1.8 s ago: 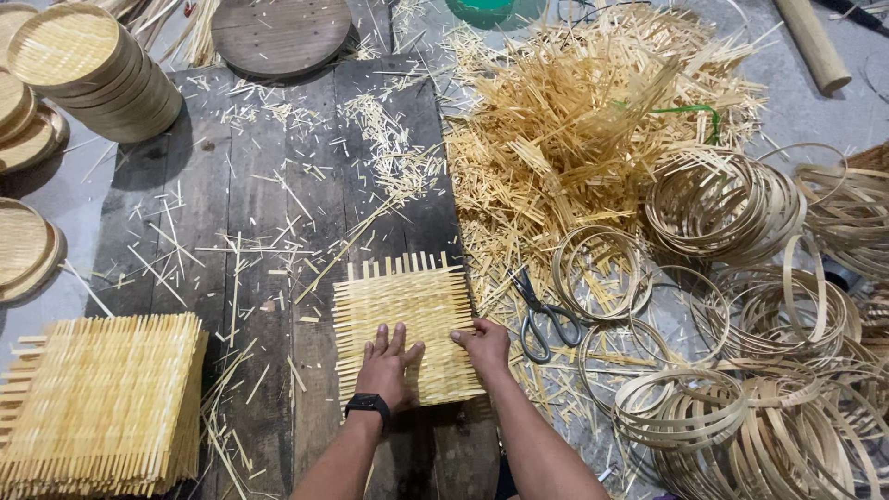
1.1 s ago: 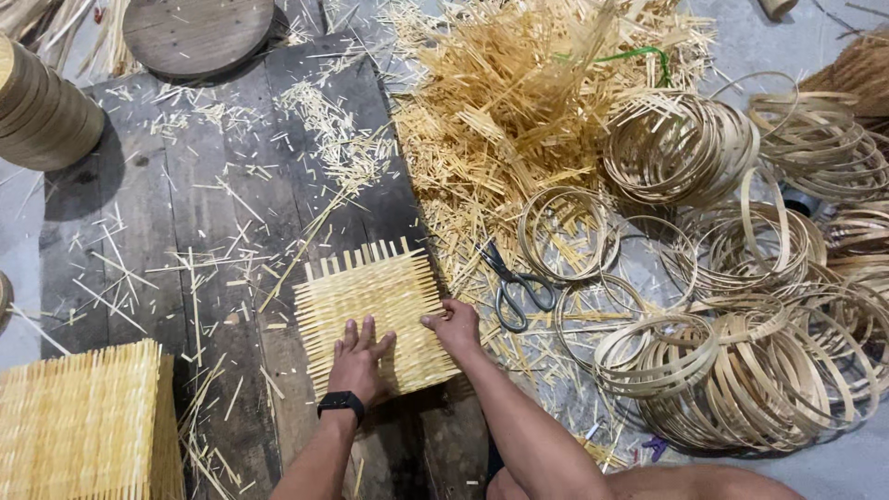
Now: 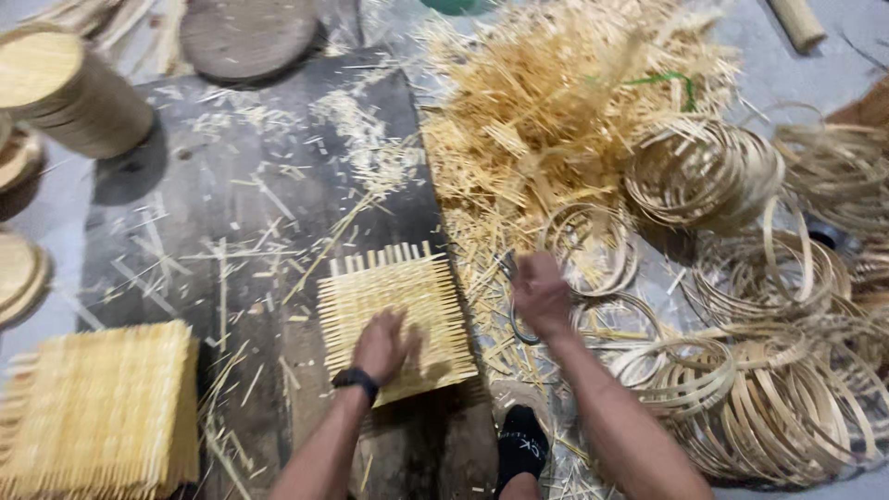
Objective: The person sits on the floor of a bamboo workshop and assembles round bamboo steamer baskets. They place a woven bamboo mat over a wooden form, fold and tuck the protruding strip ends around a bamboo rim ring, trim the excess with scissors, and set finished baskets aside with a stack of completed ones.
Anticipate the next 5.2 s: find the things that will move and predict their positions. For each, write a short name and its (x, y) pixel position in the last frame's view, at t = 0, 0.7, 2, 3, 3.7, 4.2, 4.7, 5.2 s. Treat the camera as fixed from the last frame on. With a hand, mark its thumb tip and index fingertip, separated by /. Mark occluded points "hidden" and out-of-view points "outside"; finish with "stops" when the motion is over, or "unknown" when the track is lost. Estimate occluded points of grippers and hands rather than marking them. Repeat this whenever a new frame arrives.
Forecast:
thin bamboo rim ring: (572, 275) (395, 330) (380, 336) (397, 351) (395, 337) stops
left hand: (423, 329)/(408, 305) (308, 315)/(321, 344) (293, 333)/(312, 360) (315, 333)/(326, 353) (343, 338)/(337, 332) (348, 342)/(342, 337) (355, 343)/(349, 342) (351, 335)/(340, 328)
right hand: (520, 269)/(520, 267) (473, 276)/(461, 301) (466, 289)/(433, 306) (467, 292)/(456, 313) (445, 311)/(450, 301) (447, 310)/(450, 301) (449, 306)/(452, 300) (423, 324)/(434, 294)

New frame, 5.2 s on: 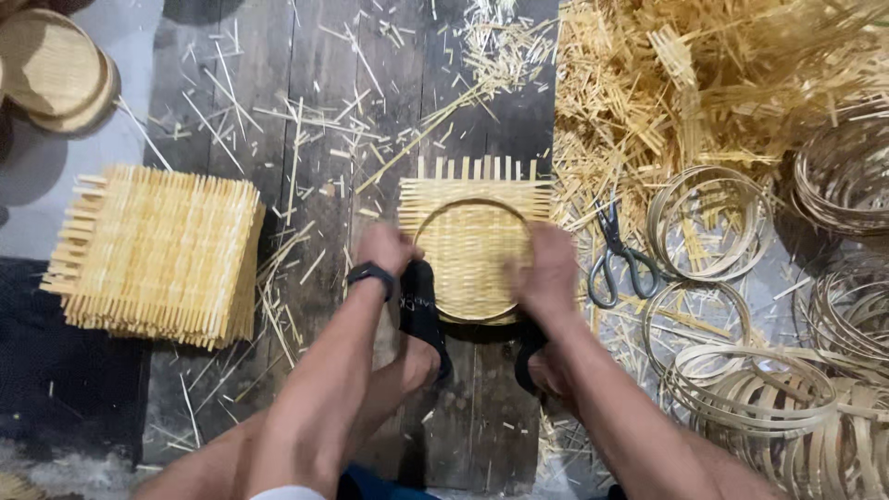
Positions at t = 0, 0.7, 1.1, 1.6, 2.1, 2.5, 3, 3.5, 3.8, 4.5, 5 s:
woven bamboo mat: (474, 246) (480, 253) (479, 266) (480, 269) (478, 267) (470, 269) (472, 267) (472, 266) (484, 267) (486, 278) (483, 281)
thin bamboo rim ring: (472, 260) (480, 258) (480, 265) (480, 267) (478, 265) (471, 269) (472, 271) (471, 265) (486, 266) (486, 277) (484, 279)
round wooden form: hidden hidden hidden hidden hidden hidden (475, 257) (471, 260) (487, 262) (489, 275) (488, 275)
large dark scissors: (617, 256) (617, 256) (617, 256) (617, 256) (617, 256) (617, 256) (615, 267) (604, 271) (612, 279) (594, 289) (587, 300)
left hand: (419, 245)/(408, 234) (476, 193)/(477, 192) (476, 198)/(467, 207) (477, 197)/(463, 213) (429, 227)/(426, 228) (472, 220)/(454, 191) (456, 308)/(468, 297) (500, 273)/(471, 238) (506, 292)/(506, 249) (490, 309)/(507, 244) (491, 318)/(509, 251)
right hand: (506, 260)/(527, 231) (485, 230)/(486, 224) (494, 202)/(491, 203) (510, 200)/(504, 224) (434, 202)/(451, 198) (503, 203)/(524, 180) (624, 293)/(630, 297) (596, 291)/(606, 286) (593, 296)/(605, 306) (575, 301)/(579, 311) (569, 316)/(581, 324)

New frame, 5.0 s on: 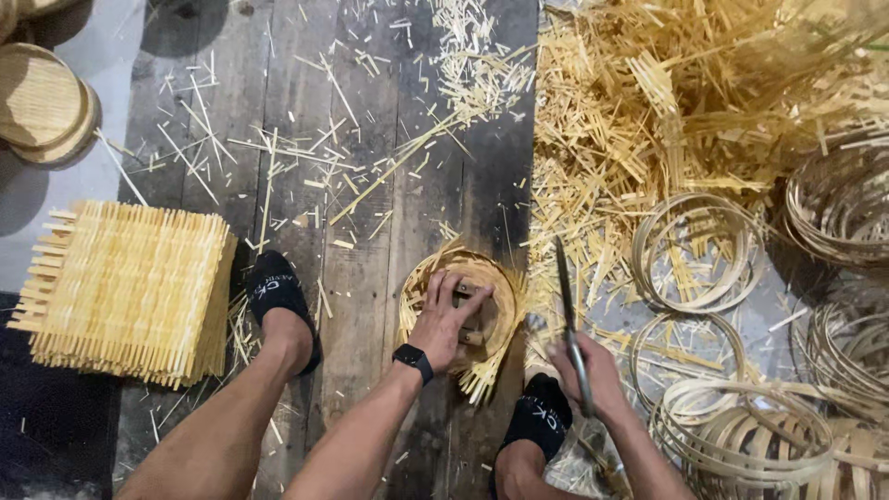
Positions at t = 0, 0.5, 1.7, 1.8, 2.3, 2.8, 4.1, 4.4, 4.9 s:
round wooden form: (465, 307) (478, 305) (483, 311) (483, 310) (486, 316) (478, 317) (473, 316) (473, 308) (478, 314)
large dark scissors: (571, 331) (554, 321) (554, 305) (554, 303) (538, 296) (551, 303) (540, 290) (542, 290) (531, 291)
left hand: (469, 351)/(487, 282) (514, 332)/(491, 276) (504, 353)/(505, 290) (503, 354)/(506, 291) (516, 314)/(495, 276) (501, 343)/(515, 303) (460, 354)/(487, 286) (494, 335)/(457, 268) (468, 339)/(490, 281)
right hand: (550, 350)/(564, 357) (564, 339)/(581, 333) (568, 317)/(580, 310) (562, 317)/(583, 304) (561, 312)/(579, 301) (566, 308)/(578, 300) (558, 303)/(570, 285) (554, 300)/(567, 287) (550, 301)/(572, 290)

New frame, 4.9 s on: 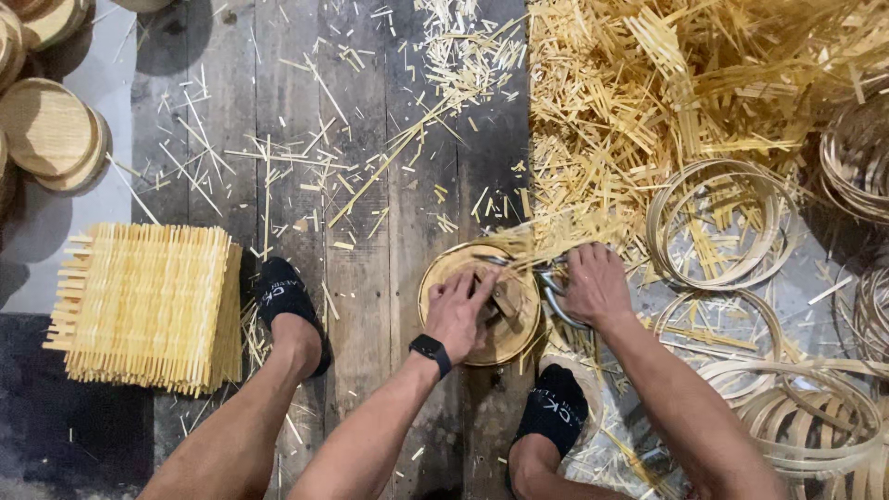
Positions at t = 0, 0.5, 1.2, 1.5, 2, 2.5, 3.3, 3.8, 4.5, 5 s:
woven bamboo mat: (479, 303) (473, 308) (474, 314) (473, 315) (489, 325) (483, 324) (487, 307) (493, 274) (434, 284) (316, 124)
thin bamboo rim ring: (479, 303) (473, 308) (474, 314) (473, 315) (489, 325) (483, 324) (487, 307) (493, 274) (434, 284) (316, 124)
round wooden form: (483, 303) (474, 309) (476, 315) (482, 321) (482, 321) (484, 324) (487, 306) (520, 284) (584, 303) (517, 296)
large dark scissors: (542, 275) (547, 275) (536, 277) (616, 239) (590, 256) stops
left hand: (478, 329)/(496, 268) (470, 341)/(507, 289) (478, 364)/(517, 315) (502, 311)/(509, 283) (491, 269)/(484, 263) (433, 293)/(425, 287) (456, 336)/(463, 333) (472, 277)/(473, 253) (465, 306)/(448, 278) (347, 197)/(349, 177)
right hand: (564, 284)/(587, 270) (578, 290)/(585, 281) (567, 289)/(581, 277) (593, 251)/(637, 251) (527, 307)/(534, 305) (534, 333)/(533, 329) (530, 337)/(526, 340) (498, 314)/(543, 267) (608, 324)/(613, 290) (565, 296)/(545, 287)

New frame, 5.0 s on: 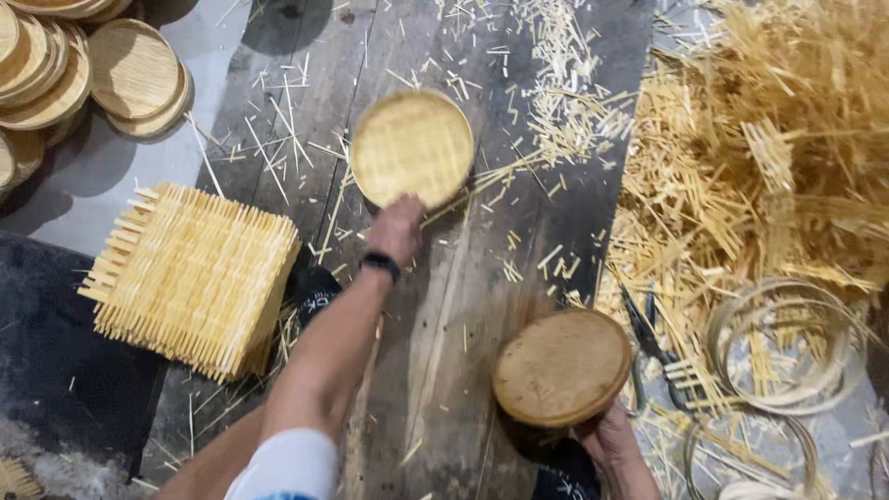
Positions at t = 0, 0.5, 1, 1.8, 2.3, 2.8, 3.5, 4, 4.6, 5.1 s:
woven bamboo mat: (411, 150) (423, 123) stops
thin bamboo rim ring: (411, 150) (423, 123) stops
round wooden form: (561, 367) (582, 389) (525, 348) (529, 341) (529, 341) (529, 341) hidden hidden hidden hidden
woven bamboo mat: (192, 279) (192, 279) (188, 263) (195, 271) (196, 274) (437, 286) (519, 358) (534, 366) stops
thin bamboo rim ring: hidden hidden hidden hidden hidden hidden hidden (830, 395) (739, 472) outside
left hand: (414, 222)/(421, 204) (410, 194)/(406, 162) (252, 273)/(239, 276) (268, 318)/(241, 300) (152, 316)/(139, 333) (345, 293)/(344, 296) (450, 341)/(438, 316) (416, 315)/(393, 284) (611, 453)/(623, 454) (603, 372)/(586, 468)
right hand: (607, 379)/(583, 360) (625, 412)/(632, 393) (559, 396)/(546, 392) (573, 395)/(562, 400) (575, 392)/(563, 399) (639, 384)/(611, 368) (631, 374)/(643, 360) (768, 399)/(765, 396) (834, 474)/(859, 467) (612, 477)/(611, 460)

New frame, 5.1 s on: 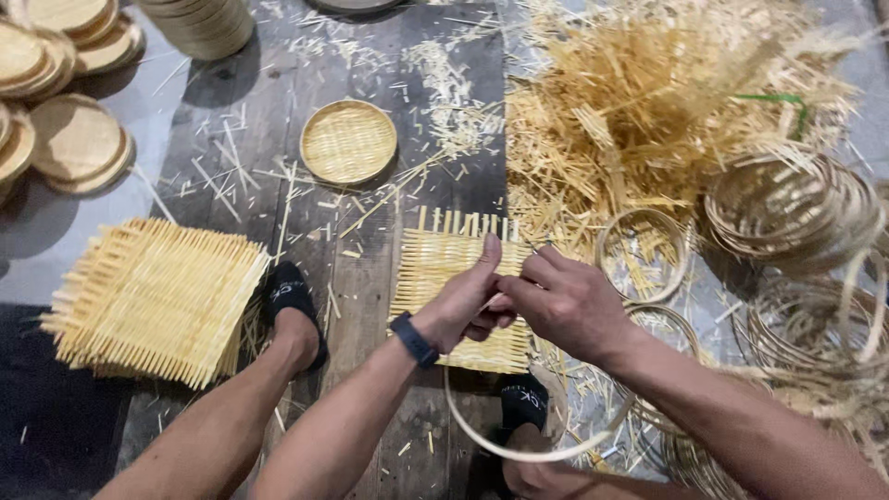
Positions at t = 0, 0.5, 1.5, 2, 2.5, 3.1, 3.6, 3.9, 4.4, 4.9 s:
woven bamboo mat: (458, 294) (458, 294) (458, 294) (458, 294) (458, 294) (458, 294) (458, 294) (469, 283) (483, 289) (485, 286)
thin bamboo rim ring: (535, 375) (490, 291) (474, 289) (466, 309) (459, 306) (462, 311) (460, 313) (472, 313) (477, 317) (469, 314)
left hand: (488, 233)/(495, 304) (418, 226)/(431, 241) (401, 246)/(407, 265) (408, 274)/(403, 268) (406, 295)/(398, 290) (410, 300)/(402, 295) (410, 304)/(402, 300) (461, 263)/(460, 255) (461, 267)/(461, 261) (456, 262)/(458, 260)
right hand: (509, 298)/(504, 282) (557, 227)/(541, 235) (561, 248)/(553, 276) (520, 294)/(523, 286) (512, 304)/(518, 297) (515, 307)/(523, 299) (510, 307)/(516, 298) (432, 369)/(440, 317) (435, 369)/(437, 326) (424, 363)/(428, 328)

